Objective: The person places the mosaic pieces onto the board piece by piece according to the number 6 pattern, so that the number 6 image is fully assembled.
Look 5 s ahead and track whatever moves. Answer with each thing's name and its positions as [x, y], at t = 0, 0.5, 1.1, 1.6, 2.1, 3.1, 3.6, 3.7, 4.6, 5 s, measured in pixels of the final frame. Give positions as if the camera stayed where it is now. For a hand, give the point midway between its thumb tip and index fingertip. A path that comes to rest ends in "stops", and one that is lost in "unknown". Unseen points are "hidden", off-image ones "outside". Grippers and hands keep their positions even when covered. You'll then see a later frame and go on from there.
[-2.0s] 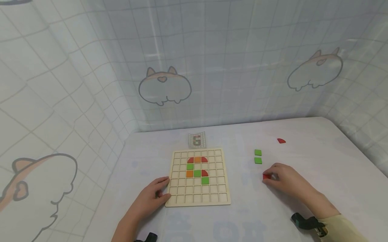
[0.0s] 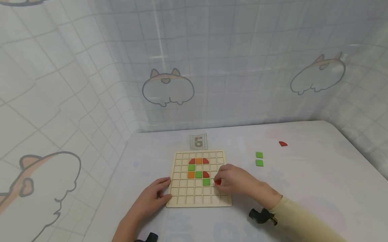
red quarter-circle mosaic piece: [218, 182] [209, 187] [206, 189] stops
right hand: [212, 188] [202, 193] [198, 195] [199, 195] [199, 194] [237, 171] [248, 168] [249, 167] [255, 167] [256, 167]

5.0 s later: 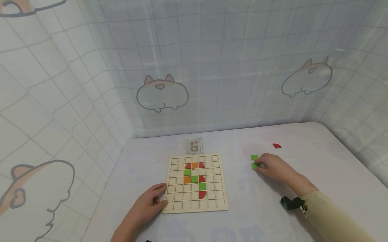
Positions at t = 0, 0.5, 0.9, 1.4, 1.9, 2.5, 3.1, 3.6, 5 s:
green square mosaic piece: [255, 166] [252, 167] [244, 166] [230, 172] [215, 180] [200, 189] [195, 194] stops
right hand: [251, 170] [249, 170] [240, 170] [227, 175] [210, 185] [194, 193] [189, 198] [188, 199] [196, 186]

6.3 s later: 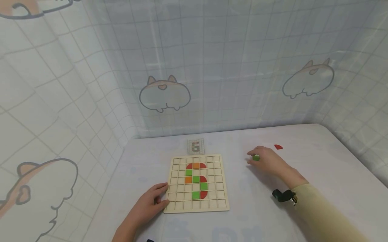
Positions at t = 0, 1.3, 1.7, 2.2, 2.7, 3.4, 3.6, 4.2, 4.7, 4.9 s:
red quarter-circle mosaic piece: [278, 147] [278, 146] [277, 149] [279, 152] [278, 152] [277, 153] [275, 152] [252, 155] [229, 165] [220, 169]
right hand: [244, 160] [273, 149] [273, 153] [273, 155] [273, 156] [273, 156] [270, 155] [247, 159] [224, 169] [215, 173]

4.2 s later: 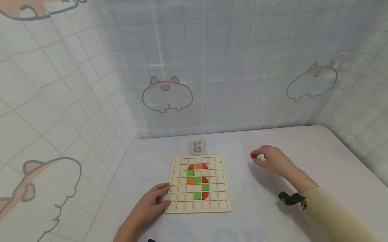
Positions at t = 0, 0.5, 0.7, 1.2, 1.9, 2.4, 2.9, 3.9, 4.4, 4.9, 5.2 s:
red quarter-circle mosaic piece: [253, 156] [231, 165] [222, 170] [204, 180] [191, 192] [189, 194] stops
right hand: [249, 160] [226, 169] [216, 173] [197, 185] [184, 197] [182, 199] [183, 200] [209, 177] [225, 169] [243, 163] [248, 161]

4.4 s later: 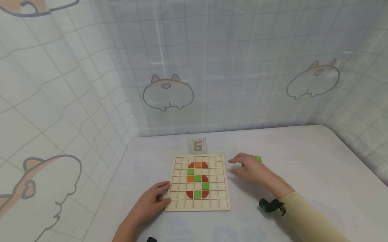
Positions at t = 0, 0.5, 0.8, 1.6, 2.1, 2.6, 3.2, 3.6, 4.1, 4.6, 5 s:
green square mosaic piece: [258, 159] [258, 159] [258, 159] [259, 158] [259, 159] [259, 159] [257, 162] [256, 161] [252, 161] [239, 164] [227, 168]
right hand: [226, 168] [243, 162] [249, 161] [253, 159] [254, 160] [254, 161] [253, 163] [252, 163] [248, 164] [234, 167] [222, 170]

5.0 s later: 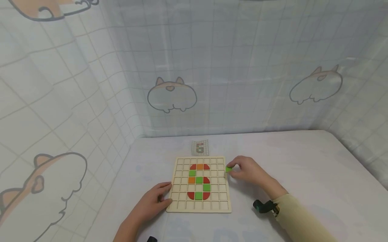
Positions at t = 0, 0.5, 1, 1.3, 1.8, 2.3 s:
green square mosaic piece: [229, 169] [214, 173] [200, 178] [196, 181] [192, 186] [191, 187]
right hand: [223, 172] [208, 176] [194, 181] [188, 185] [185, 189] [184, 190]

